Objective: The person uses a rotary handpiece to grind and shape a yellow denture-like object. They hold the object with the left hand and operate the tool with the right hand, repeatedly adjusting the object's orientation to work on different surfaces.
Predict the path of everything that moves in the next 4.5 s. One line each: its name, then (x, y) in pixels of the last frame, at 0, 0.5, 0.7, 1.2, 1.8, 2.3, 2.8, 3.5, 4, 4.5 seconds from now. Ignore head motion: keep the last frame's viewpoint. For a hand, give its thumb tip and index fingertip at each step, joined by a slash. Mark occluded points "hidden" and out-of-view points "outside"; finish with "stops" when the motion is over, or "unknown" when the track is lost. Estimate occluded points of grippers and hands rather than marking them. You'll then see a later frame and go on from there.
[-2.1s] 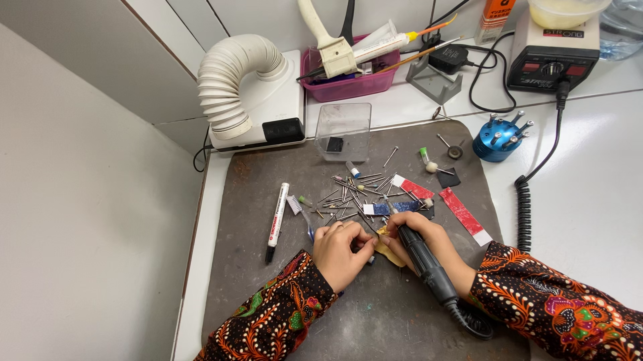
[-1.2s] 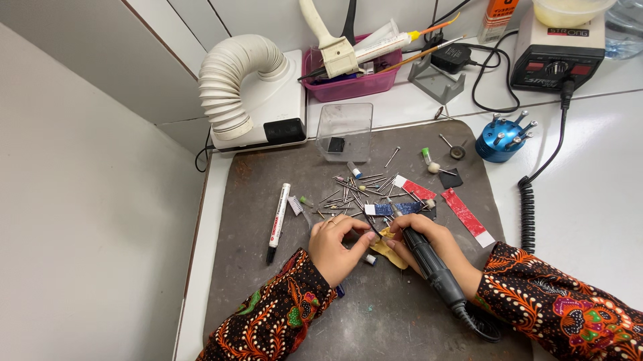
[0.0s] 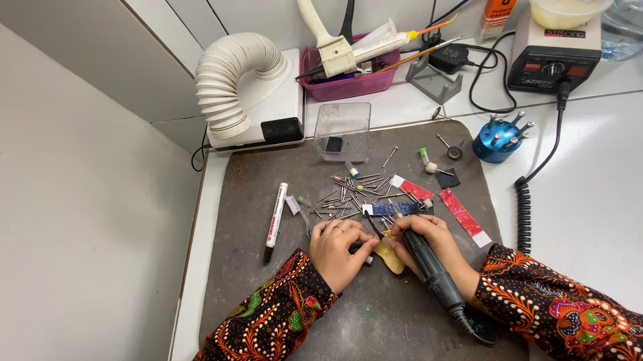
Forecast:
black rotary handpiece: (428, 265) (429, 263) (424, 267) (420, 274) (432, 267) (442, 258) (448, 257) (424, 275) stops
small white dental crown: hidden hidden (381, 246) (379, 243) (382, 244) (374, 233) (371, 234) (381, 245) stops
blue articulating paper strip: (373, 225) (377, 227) (378, 227) (379, 228) (381, 229) (386, 216) (387, 213) (377, 229) stops
left hand: (375, 242)/(368, 244) (380, 251)/(372, 248) (382, 255)/(373, 249) (379, 248)/(373, 244) (380, 251)/(373, 248) (375, 238)/(371, 233) (371, 240)/(372, 229) (379, 250)/(371, 246) stops
right hand: (392, 245)/(395, 232) (395, 240)/(398, 228) (398, 245)/(398, 231) (393, 254)/(393, 240) (396, 244)/(398, 234) (401, 231)/(409, 221) (403, 228)/(410, 217) (395, 251)/(396, 242) stops

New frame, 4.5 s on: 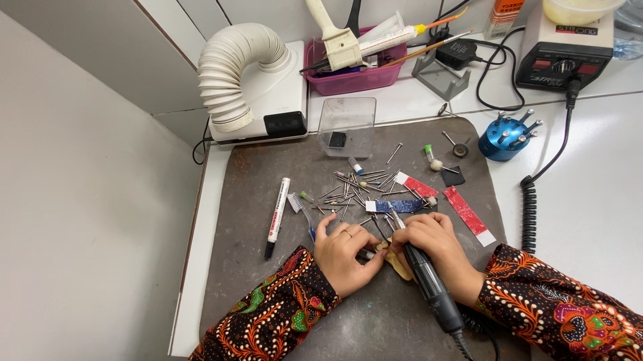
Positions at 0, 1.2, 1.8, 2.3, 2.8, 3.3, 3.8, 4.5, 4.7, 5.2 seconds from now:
black rotary handpiece: (424, 275) (423, 275) (437, 267) (467, 245) (473, 292) (466, 298) stops
small white dental crown: (382, 247) hidden hidden (375, 233) (384, 251) stops
blue articulating paper strip: (380, 230) (381, 228) (385, 214) stops
left hand: (383, 252)/(375, 248) (381, 248)/(373, 247) (383, 248)/(376, 246) (372, 238)/(371, 230) (379, 256)/(383, 248) stops
right hand: (398, 254)/(395, 243) (403, 255)/(395, 242) (404, 235)/(413, 230) (429, 212)/(434, 199) (422, 279)/(421, 250) (415, 284)/(413, 262) stops

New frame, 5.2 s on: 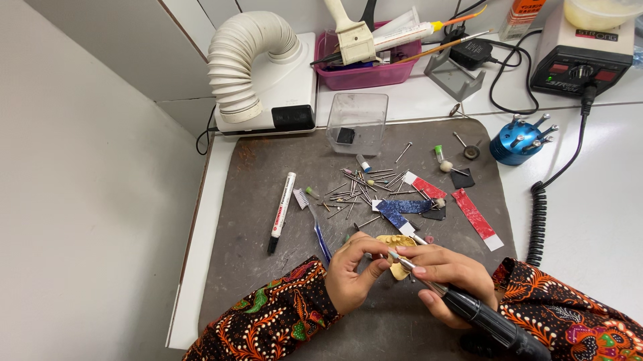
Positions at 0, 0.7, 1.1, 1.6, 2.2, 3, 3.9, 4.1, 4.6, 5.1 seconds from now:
right hand: (422, 292)/(418, 272) (431, 297)/(425, 275) stops

